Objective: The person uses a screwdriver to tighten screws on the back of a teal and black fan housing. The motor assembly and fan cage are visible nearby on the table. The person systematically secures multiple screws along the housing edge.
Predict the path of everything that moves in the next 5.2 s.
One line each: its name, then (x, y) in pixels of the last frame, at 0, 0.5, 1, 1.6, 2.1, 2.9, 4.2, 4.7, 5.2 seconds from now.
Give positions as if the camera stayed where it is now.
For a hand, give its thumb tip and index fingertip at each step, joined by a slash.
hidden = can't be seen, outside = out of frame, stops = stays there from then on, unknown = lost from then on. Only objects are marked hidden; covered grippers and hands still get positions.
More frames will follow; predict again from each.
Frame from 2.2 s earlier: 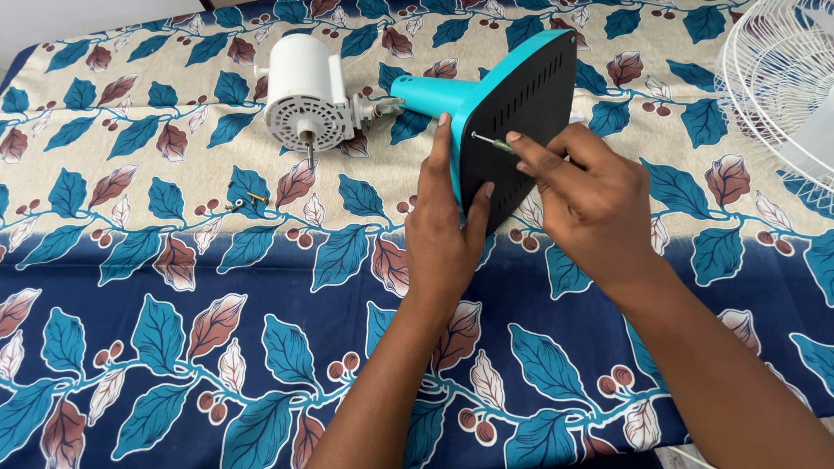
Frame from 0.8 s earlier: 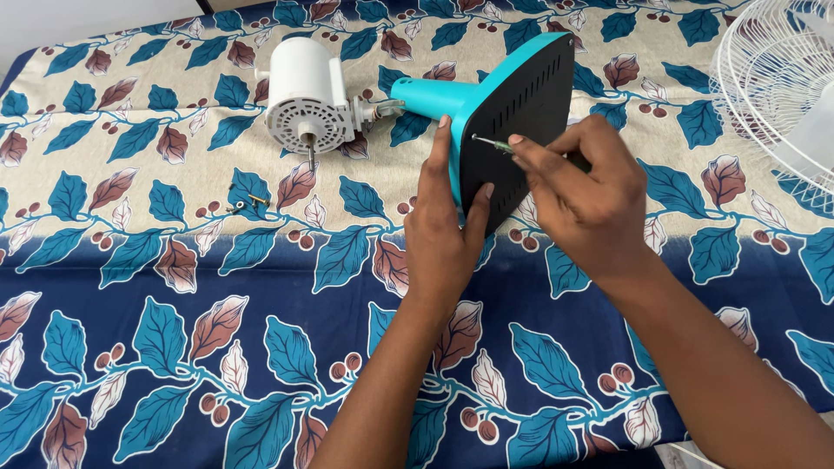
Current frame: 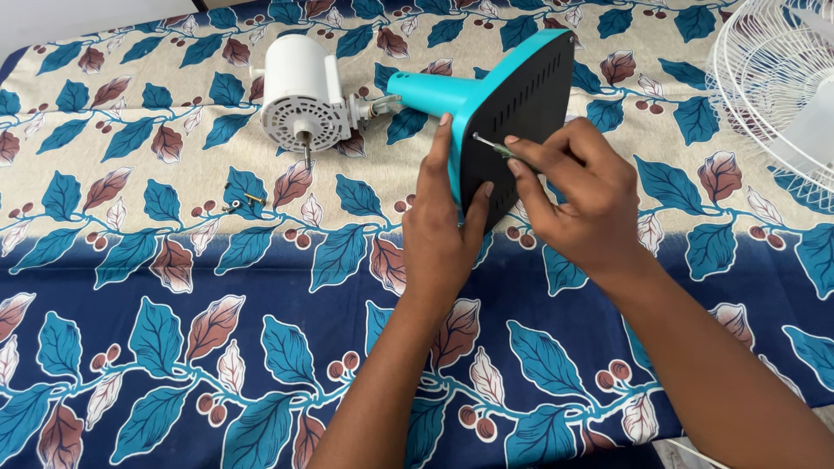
right hand: (514, 166)/(510, 139) (522, 164)/(521, 139) (521, 166)/(519, 141) (526, 161)/(520, 139) (529, 160)/(518, 141) (524, 167)/(524, 145) (521, 170)/(519, 145) (531, 165)/(521, 132) (523, 166)/(514, 134)

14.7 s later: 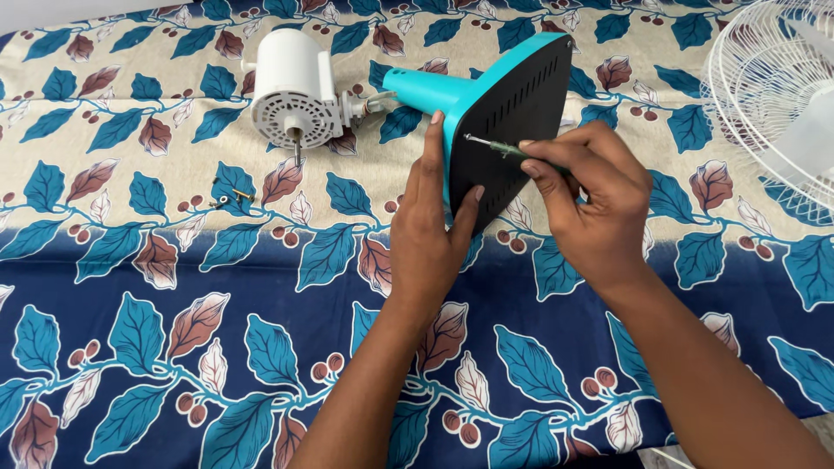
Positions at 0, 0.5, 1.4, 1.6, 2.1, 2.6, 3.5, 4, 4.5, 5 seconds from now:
left hand: (480, 186)/(430, 115) (479, 189)/(435, 114) (483, 189)/(436, 113) (480, 190)/(432, 114) (480, 191)/(435, 115) (481, 187)/(432, 113) (482, 190)/(436, 115) (480, 187)/(459, 134) (480, 187)/(455, 135) (481, 186)/(454, 129)

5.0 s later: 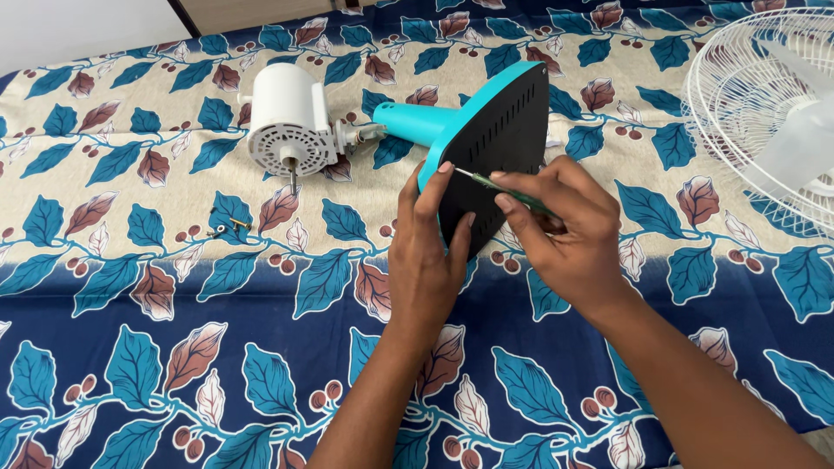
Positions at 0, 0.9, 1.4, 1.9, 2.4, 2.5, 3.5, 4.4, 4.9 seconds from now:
right hand: (502, 205)/(500, 177) (511, 189)/(509, 179) (504, 202)/(505, 177) (504, 204)/(506, 180) (513, 206)/(501, 182) (516, 203)/(497, 183) (519, 199)/(523, 187) (510, 209)/(516, 187) (509, 207)/(516, 186)

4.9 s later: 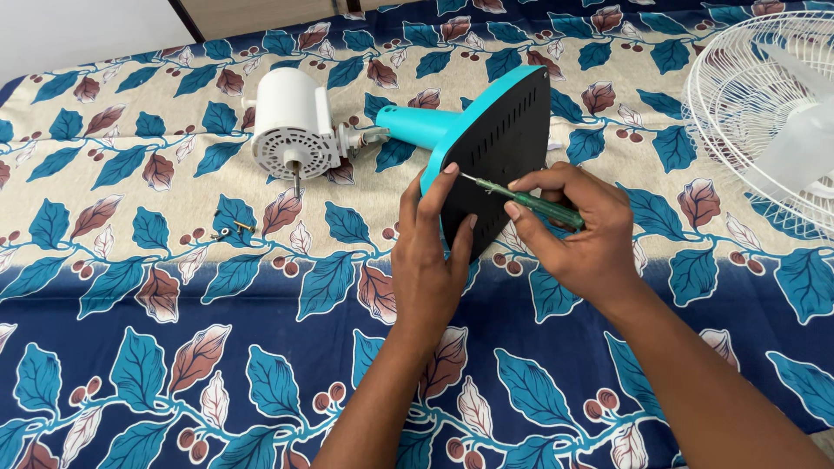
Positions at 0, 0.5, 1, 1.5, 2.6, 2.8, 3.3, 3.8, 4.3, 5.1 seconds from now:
right hand: (512, 208)/(519, 188) (514, 200)/(513, 196) (519, 189)/(511, 185) (520, 191)/(514, 175) (521, 201)/(523, 184) (521, 200)/(520, 184) (514, 201)/(514, 184) (518, 197)/(515, 180) (512, 203)/(512, 184) (515, 203)/(510, 189)

